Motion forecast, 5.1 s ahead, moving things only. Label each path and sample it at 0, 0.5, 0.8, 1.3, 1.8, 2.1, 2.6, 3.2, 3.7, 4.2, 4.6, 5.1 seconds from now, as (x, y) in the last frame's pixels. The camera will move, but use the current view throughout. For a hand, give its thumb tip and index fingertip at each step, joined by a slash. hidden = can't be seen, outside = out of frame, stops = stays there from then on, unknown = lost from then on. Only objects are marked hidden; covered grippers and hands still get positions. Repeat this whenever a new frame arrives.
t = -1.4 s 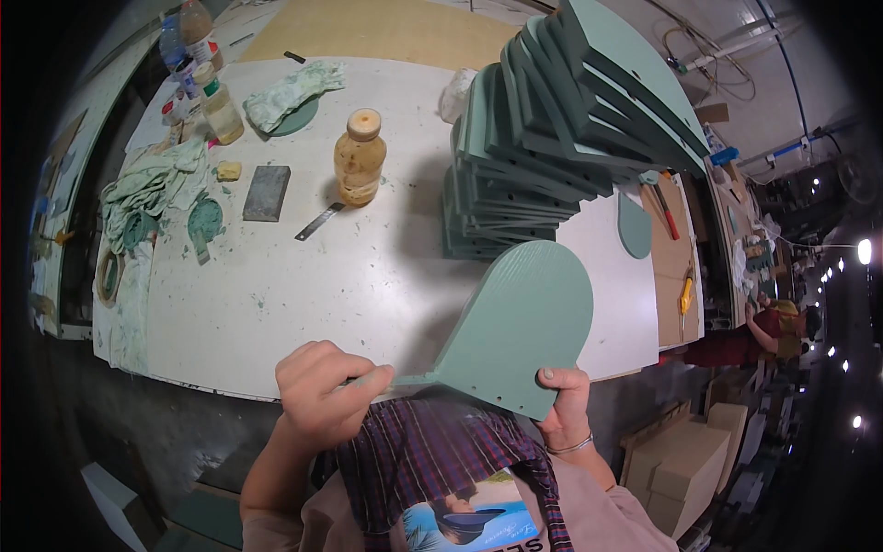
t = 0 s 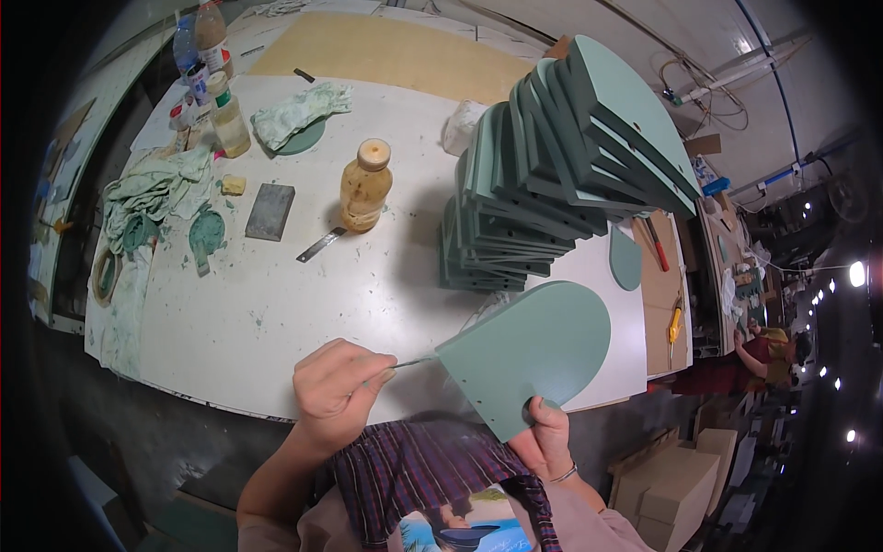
green arch-shaped board: (527, 356) (521, 360) (520, 361) (516, 361) (509, 364) (502, 365) (501, 366) (500, 367) (495, 369) (484, 371) (476, 379) (468, 384)
putty-coated metal scraper blade: (406, 363) (403, 366) (401, 369) (400, 366) (404, 366) (402, 367) (397, 363) (395, 363) (386, 352) (381, 344) (403, 329) (402, 318)
left hand: (387, 368)/(388, 360) (381, 369)/(385, 362) (381, 369)/(385, 362) (381, 370)/(385, 361) (386, 370)/(389, 357) (382, 366)/(385, 361) (378, 366)/(383, 361) (376, 363)/(380, 358) (366, 357)/(368, 351) (370, 349)/(375, 348) (389, 329)/(392, 333) (384, 322)/(387, 322)
right hand: (535, 395)/(509, 366) (532, 399)/(498, 369) (527, 398)/(503, 367) (526, 400)/(504, 368) (521, 401)/(500, 371) (517, 401)/(499, 369) (519, 401)/(501, 369) (518, 401)/(499, 368) (511, 407)/(493, 370) (504, 405)/(492, 369) (500, 408)/(489, 374) (494, 414)/(482, 378)

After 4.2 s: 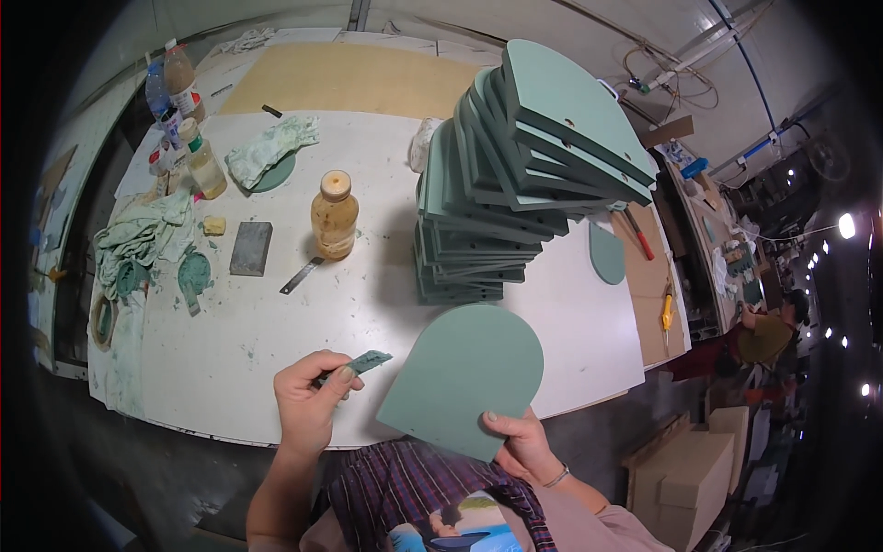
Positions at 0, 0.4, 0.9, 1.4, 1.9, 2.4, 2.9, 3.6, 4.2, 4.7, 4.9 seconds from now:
green arch-shaped board: (466, 381) (459, 390) (451, 395) (444, 401) (437, 406) (433, 410) (433, 408) (433, 408) (428, 409) (409, 375) (410, 384)
putty-coated metal scraper blade: (360, 364) (378, 348) (376, 338) (372, 357) (363, 353) (363, 345) (357, 358) (358, 355) (349, 357) (353, 354) (369, 352)
left hand: (351, 370)/(355, 368) (365, 350)/(369, 353) (360, 343)/(362, 343) (354, 358)/(354, 356) (346, 356)/(346, 355) (351, 356)/(349, 353) (340, 362)/(340, 360) (343, 359)/(341, 358) (335, 369)/(334, 367) (353, 348)/(355, 351) (368, 351)/(368, 351)
right hand: (488, 412)/(475, 379) (484, 416)/(472, 384) (478, 422)/(466, 388) (472, 426)/(458, 392) (468, 427)/(451, 395) (462, 431)/(447, 398) (464, 428)/(446, 398) (462, 426)/(444, 397) (459, 427)/(441, 400) (429, 401)/(419, 391) (431, 414)/(423, 404)

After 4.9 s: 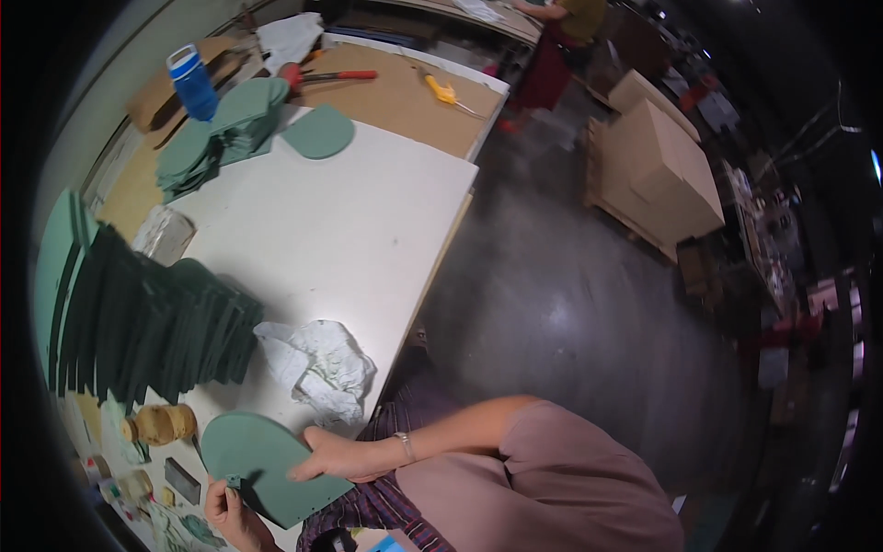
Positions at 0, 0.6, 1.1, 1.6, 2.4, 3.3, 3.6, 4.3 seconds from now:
green arch-shaped board: (268, 466) (264, 464) (257, 478) (245, 474) (242, 431) (286, 439) stops
putty-coated metal scraper blade: (232, 483) (234, 472) (237, 489) (224, 490) (228, 471) (239, 510) (236, 510) (232, 506)
left hand: (228, 486)/(233, 482) (234, 481)/(233, 477) (240, 497)/(236, 491) (228, 498)/(228, 492) (233, 478)/(230, 472) (239, 519)/(242, 518) (237, 520)/(241, 520) (233, 515)/(236, 516)
right hand: (288, 477)/(297, 459) (291, 453)/(279, 446) (273, 448)/(266, 447) (278, 432)/(275, 435) (290, 424)/(275, 401) (313, 454)/(299, 417) (315, 453)/(301, 421) (318, 453)/(303, 423)

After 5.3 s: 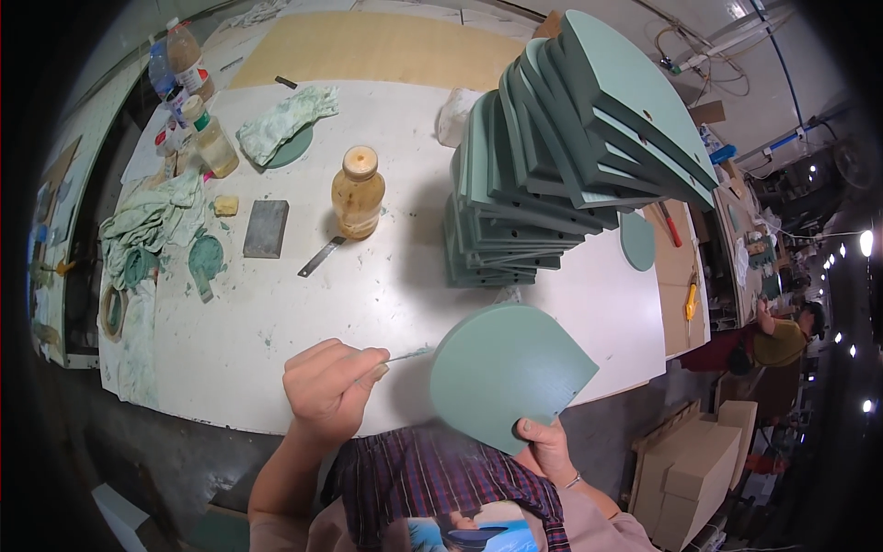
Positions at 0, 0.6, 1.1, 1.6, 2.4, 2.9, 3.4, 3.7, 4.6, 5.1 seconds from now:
green arch-shaped board: (508, 374) (504, 377) (500, 380) (497, 382) (494, 383) (493, 381) (490, 382) (487, 384) (475, 393) (468, 398)
right hand: (521, 423)/(512, 382) (516, 424)/(508, 381) (515, 426)/(502, 383) (511, 428)/(498, 387) (508, 428)/(497, 388) (508, 428)/(498, 387) (507, 427)/(495, 387) (504, 429)/(495, 389) (498, 433)/(488, 394) (494, 437)/(484, 398)

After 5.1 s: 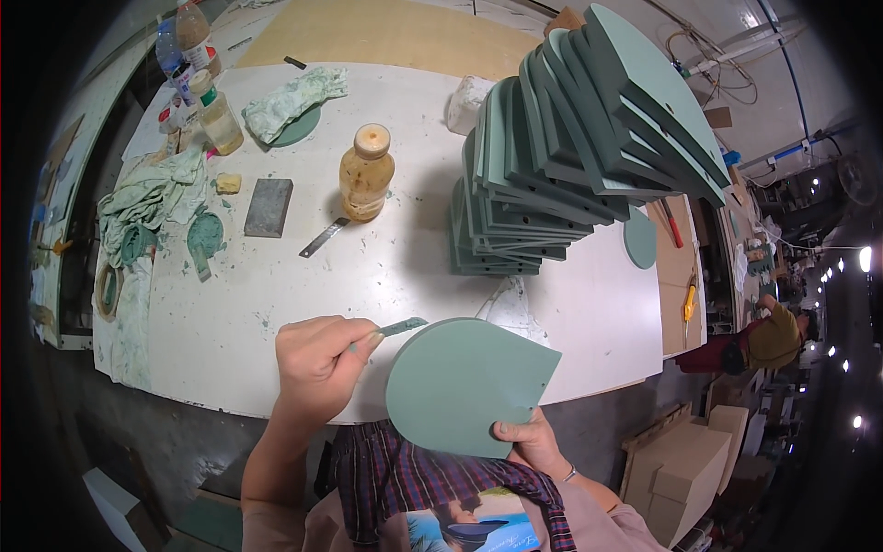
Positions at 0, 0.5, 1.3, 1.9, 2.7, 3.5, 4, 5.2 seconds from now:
green arch-shaped board: (469, 386) (488, 372) (488, 371) (494, 369) (497, 370) (484, 353) (478, 379) hidden
putty-coated metal scraper blade: (392, 328) (391, 351) (394, 347) (395, 352) (397, 343) (432, 339) (418, 348) (404, 312)
left hand: (372, 334)/(372, 334) (375, 354)/(375, 356) (375, 354)/(376, 350) (378, 358)/(377, 354) (373, 347)/(377, 348) (423, 343)/(431, 340) (421, 345)/(427, 349) (388, 311)/(388, 317)
right hand: (495, 426)/(485, 387) (503, 418)/(490, 381) (503, 419)/(494, 380) (506, 416)/(498, 379) (506, 417)/(501, 376) (557, 379)/(528, 353) (519, 353)/(510, 324) unknown

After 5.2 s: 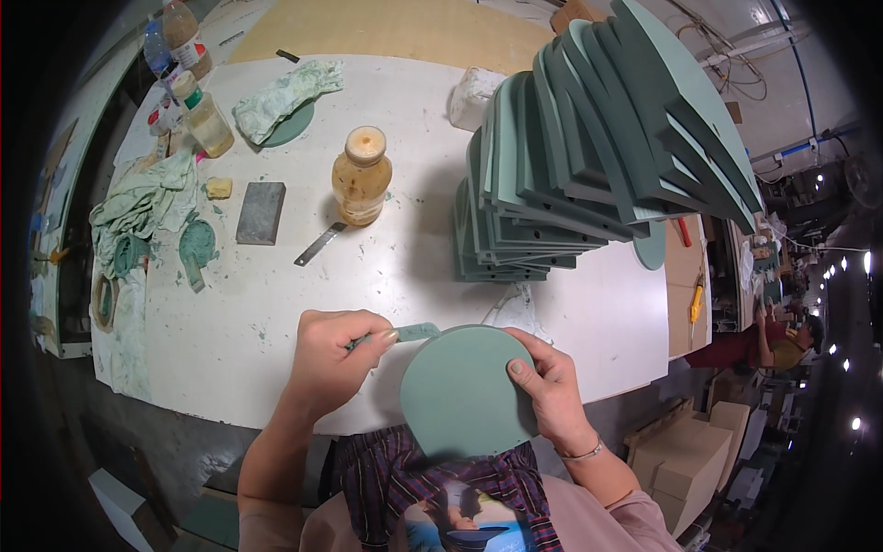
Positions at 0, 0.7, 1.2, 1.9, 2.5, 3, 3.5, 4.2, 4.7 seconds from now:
green arch-shaped board: hidden (470, 395) (468, 399) (465, 404) (452, 404) stops
putty-coated metal scraper blade: (404, 334) (406, 344) (410, 338) (418, 342) (416, 332) (421, 337) (407, 335) (434, 340) (420, 337)
left hand: (387, 334)/(387, 339) (389, 343)/(388, 345) (393, 346)/(389, 346) (399, 348)/(396, 346) (397, 339)/(398, 337) (400, 337)/(400, 335) (387, 337)/(385, 335) (413, 337)/(414, 335) (402, 338)/(400, 338)

